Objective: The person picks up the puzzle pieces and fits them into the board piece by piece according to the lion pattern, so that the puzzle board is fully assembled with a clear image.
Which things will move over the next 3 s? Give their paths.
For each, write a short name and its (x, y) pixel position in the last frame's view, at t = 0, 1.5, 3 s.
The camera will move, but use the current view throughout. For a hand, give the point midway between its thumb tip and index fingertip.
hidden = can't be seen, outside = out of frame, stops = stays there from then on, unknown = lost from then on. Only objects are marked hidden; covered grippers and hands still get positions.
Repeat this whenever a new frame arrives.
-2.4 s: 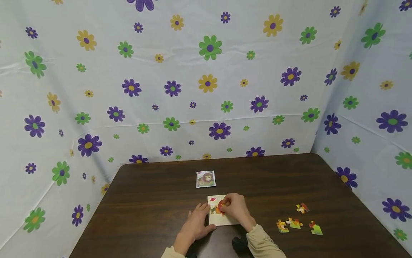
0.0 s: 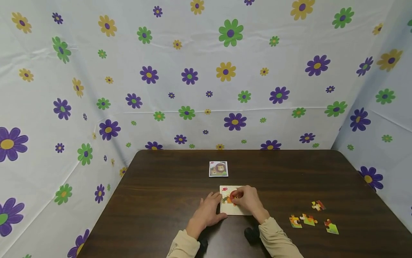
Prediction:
right hand: (233, 201) (242, 194) (297, 198)

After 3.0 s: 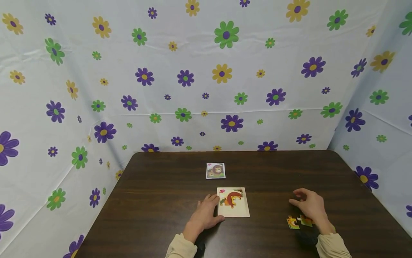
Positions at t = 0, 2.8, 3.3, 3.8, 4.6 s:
dark red and yellow lion mane puzzle piece: hidden (309, 207) (296, 199) (277, 195) (247, 199)
right hand: (294, 199) (313, 207) (301, 198) (283, 196) (252, 200)

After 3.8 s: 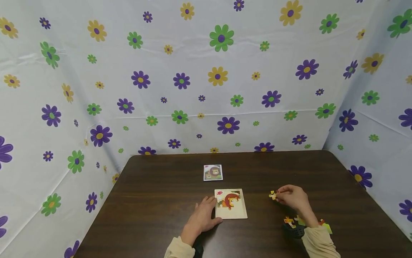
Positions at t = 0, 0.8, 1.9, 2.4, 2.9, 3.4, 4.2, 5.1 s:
dark red and yellow lion mane puzzle piece: (274, 195) (244, 199) (239, 201) stops
right hand: (279, 196) (249, 201) (240, 203) (240, 204) (240, 204) (238, 202) (238, 206) (254, 204)

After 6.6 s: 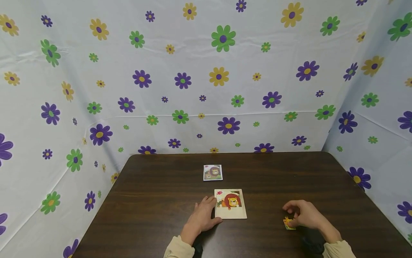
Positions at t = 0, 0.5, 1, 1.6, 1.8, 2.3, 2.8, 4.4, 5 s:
orange and green lion cub corner puzzle piece: (289, 224) (289, 223) (288, 222) (286, 219) (284, 217) (280, 212) (270, 209) (251, 203) (245, 204)
right hand: (287, 220) (288, 223) (289, 224) (287, 222) (285, 219) (281, 211) (271, 208) (252, 202) (246, 202)

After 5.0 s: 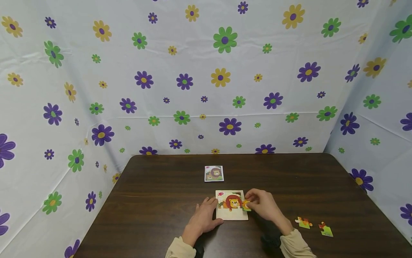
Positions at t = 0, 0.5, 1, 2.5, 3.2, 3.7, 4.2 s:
orange and green lion cub corner puzzle piece: (247, 205) (238, 210) (231, 210) (223, 211) stops
right hand: (247, 204) (239, 208) (233, 208) (224, 211) stops

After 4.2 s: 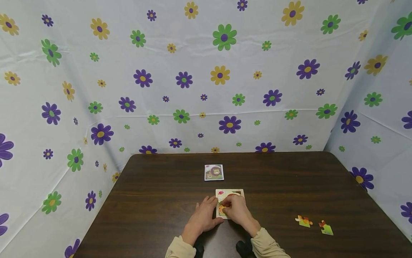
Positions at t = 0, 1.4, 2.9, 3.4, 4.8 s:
right hand: (223, 211) (221, 211) (234, 207) (239, 207) (291, 215)

